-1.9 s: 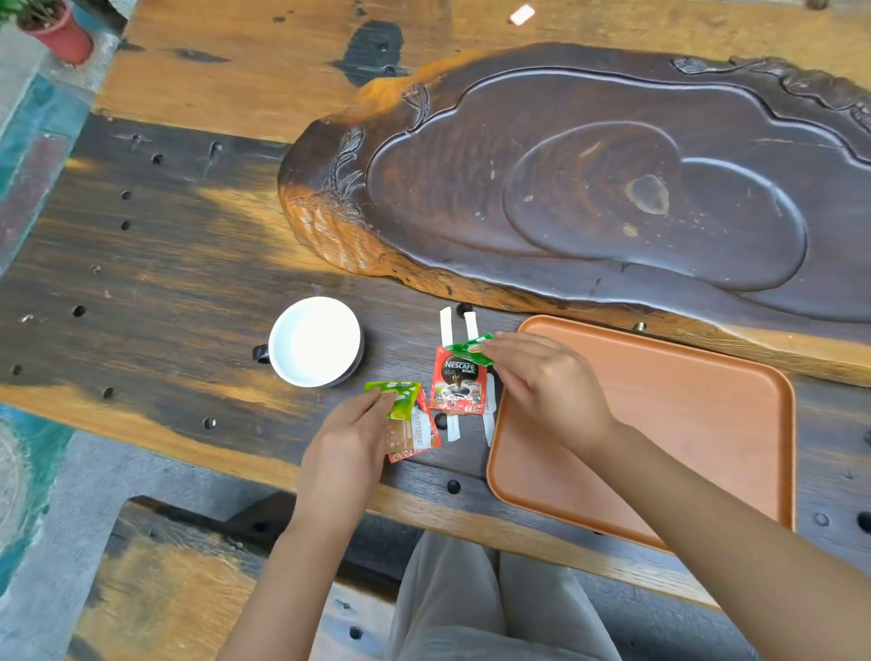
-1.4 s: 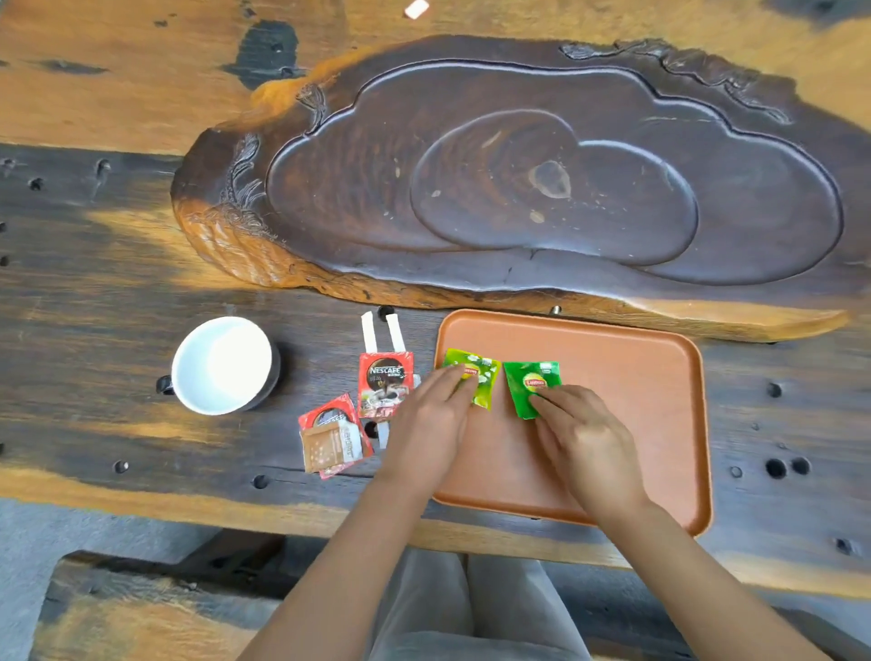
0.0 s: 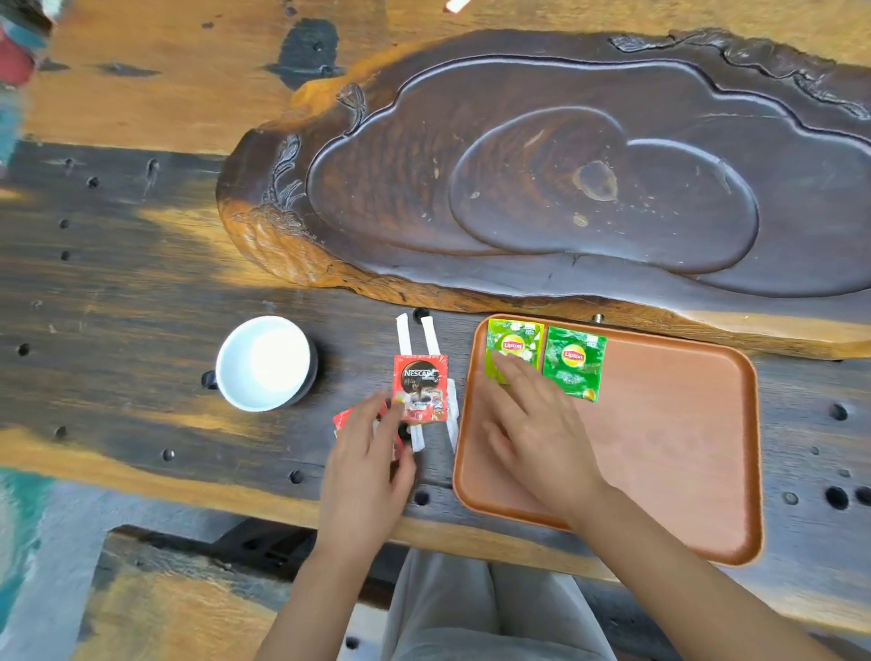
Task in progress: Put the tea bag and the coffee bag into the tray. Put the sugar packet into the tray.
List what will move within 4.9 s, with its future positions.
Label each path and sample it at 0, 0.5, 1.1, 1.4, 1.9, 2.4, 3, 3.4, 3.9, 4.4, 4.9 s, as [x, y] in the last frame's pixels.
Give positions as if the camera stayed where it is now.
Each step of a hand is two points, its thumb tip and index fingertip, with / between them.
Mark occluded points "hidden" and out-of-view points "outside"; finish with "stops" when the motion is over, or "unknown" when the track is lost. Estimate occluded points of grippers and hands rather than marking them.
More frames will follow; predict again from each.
red Nescafe coffee bag: [357, 423] [367, 424] [382, 415] [374, 434] [491, 437] [497, 436] [500, 420] [502, 421] [509, 418] stops
red Nescafe coffee bag: [421, 387] [420, 388] [422, 394] [423, 398] [560, 440] [563, 447] [563, 432] stops
brown sugar packet: [362, 445] [362, 445] [362, 445] [362, 445] [362, 445] [362, 445] [362, 445] [362, 445] [375, 400] [379, 401] [428, 443]
brown sugar packet: hidden hidden [431, 410] [431, 410] [431, 410] [431, 410] [431, 410] [431, 410] [426, 408] [423, 411] [494, 438]
left hand: [404, 446]/[401, 407] [380, 463]/[374, 417] [367, 436]/[372, 424] [359, 453]/[372, 432] [469, 450]/[488, 435] [495, 490]/[500, 451] [508, 480]/[510, 442] [513, 480]/[519, 437] [380, 439]/[379, 402] [375, 423]/[378, 415] [418, 458]/[423, 454]
right hand: [493, 417]/[484, 376] [452, 437]/[434, 399] [447, 402]/[434, 397] [461, 397]/[440, 391] [603, 464]/[582, 440] [573, 491]/[565, 455] [566, 475]/[561, 437] [569, 473]/[559, 437] [453, 440]/[436, 407] [450, 430]/[431, 416] [509, 445]/[506, 446]

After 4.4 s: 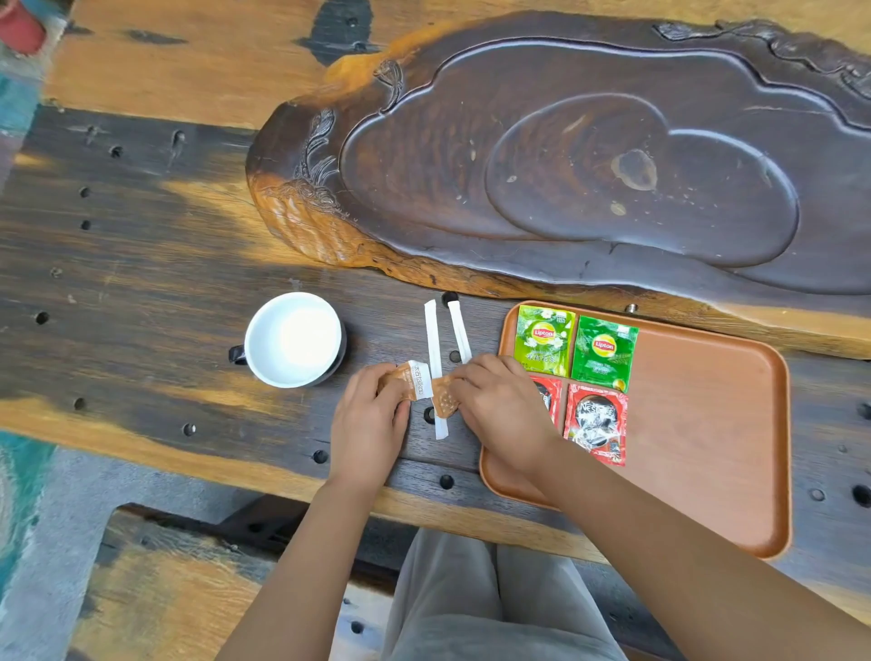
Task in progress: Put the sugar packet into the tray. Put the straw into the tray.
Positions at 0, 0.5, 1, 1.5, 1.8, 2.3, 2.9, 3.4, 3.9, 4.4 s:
brown sugar packet: [410, 382] [463, 424] [531, 473] [524, 471] stops
brown sugar packet: [448, 395] [527, 423] [590, 488] [601, 486] [605, 485] [614, 487] [627, 490] stops
white paper-wrapped straw: [435, 368] [435, 368] [435, 368] [435, 368] [435, 368] [435, 368] [422, 354] [627, 400] [687, 427] [684, 432]
white paper-wrapped straw: [464, 353] [464, 353] [464, 353] [464, 353] [464, 353] [464, 353] [465, 347] [669, 405] [720, 441] [727, 441]
left hand: [401, 405]/[404, 397] [449, 440]/[454, 436] [514, 495]/[519, 487] [523, 528]/[530, 490] [524, 523]/[529, 484] [440, 367]/[419, 361] [412, 362]/[417, 367] [609, 402]/[630, 402] [674, 431]/[678, 440] [671, 470]/[703, 389]
right hand: [475, 415]/[458, 401] [544, 430]/[539, 431] [603, 501]/[597, 497] [592, 538]/[579, 503] [589, 524]/[577, 496] [473, 399]/[496, 379] [468, 354]/[475, 366] [671, 417]/[671, 430] [738, 457]/[747, 461] [721, 481]/[720, 420]

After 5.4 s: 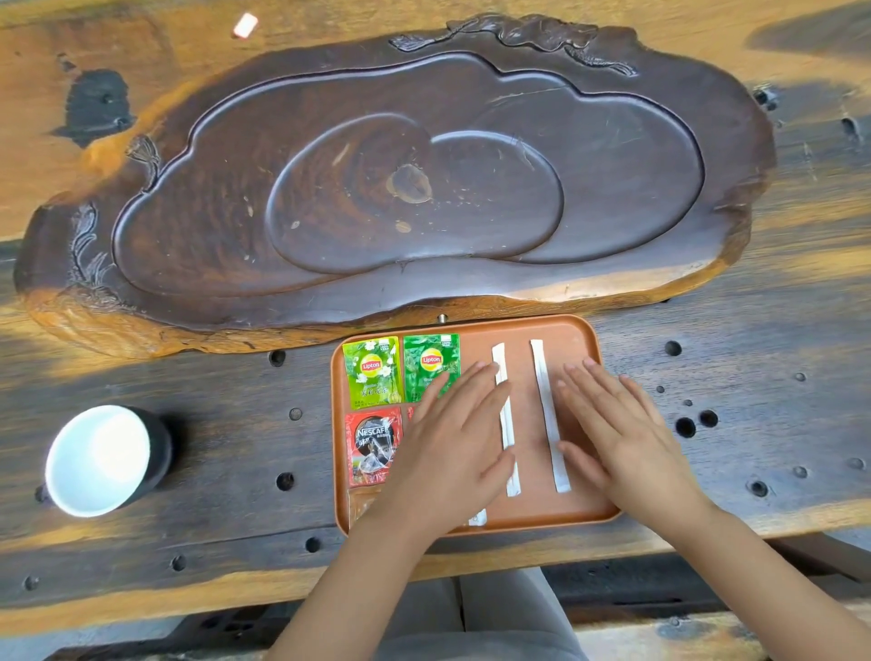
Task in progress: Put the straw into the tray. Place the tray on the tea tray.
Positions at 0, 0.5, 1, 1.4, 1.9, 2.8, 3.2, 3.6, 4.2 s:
orange-brown rectangular tray: [471, 424] [471, 424] [469, 431] [441, 421] [403, 227] [397, 170] stops
left hand: [514, 442]/[511, 378] [334, 446]/[312, 415] [324, 465]/[341, 443] [270, 464]/[285, 432] [221, 271]/[241, 243] [250, 200]/[269, 185] [258, 206]/[268, 184] [259, 207]/[268, 186] [247, 338]/[257, 326]
right hand: [562, 435]/[561, 382] [593, 443]/[615, 388] [619, 434]/[602, 395] [602, 418]/[588, 372] [583, 213]/[556, 181] [535, 154]/[516, 136] [538, 157]/[522, 133] [537, 158]/[522, 132] [438, 326]/[434, 304]

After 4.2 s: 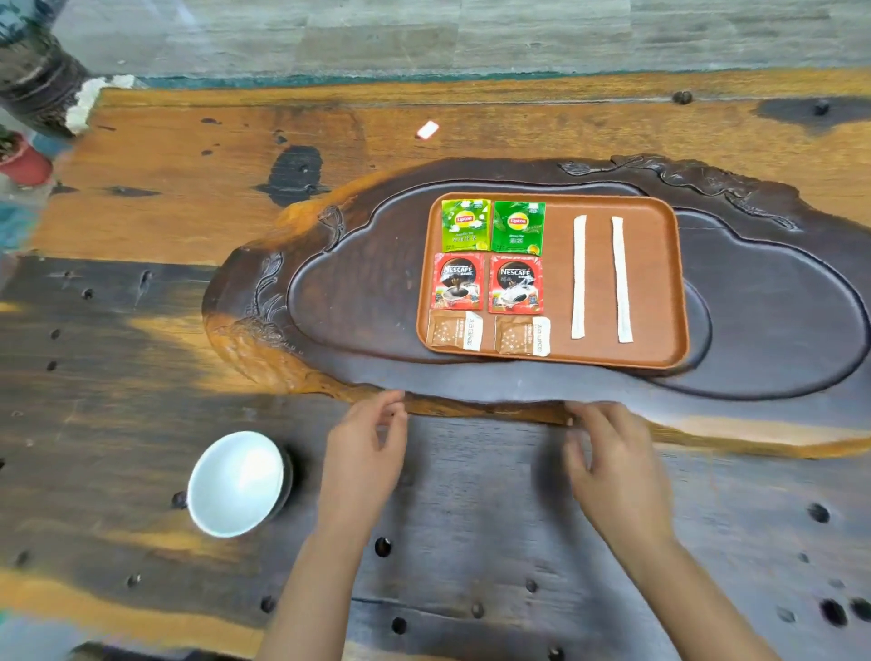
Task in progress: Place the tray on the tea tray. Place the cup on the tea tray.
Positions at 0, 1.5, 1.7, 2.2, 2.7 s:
dark cup with white interior: [238, 484] [257, 381] [305, 300] [367, 260] [371, 256]
left hand: [398, 406]/[405, 394] [195, 405]/[202, 410] [244, 317]/[248, 320] [312, 259]/[317, 263] [317, 255]/[332, 254]
right hand: [577, 435]/[571, 410] [456, 488]/[440, 443] stops

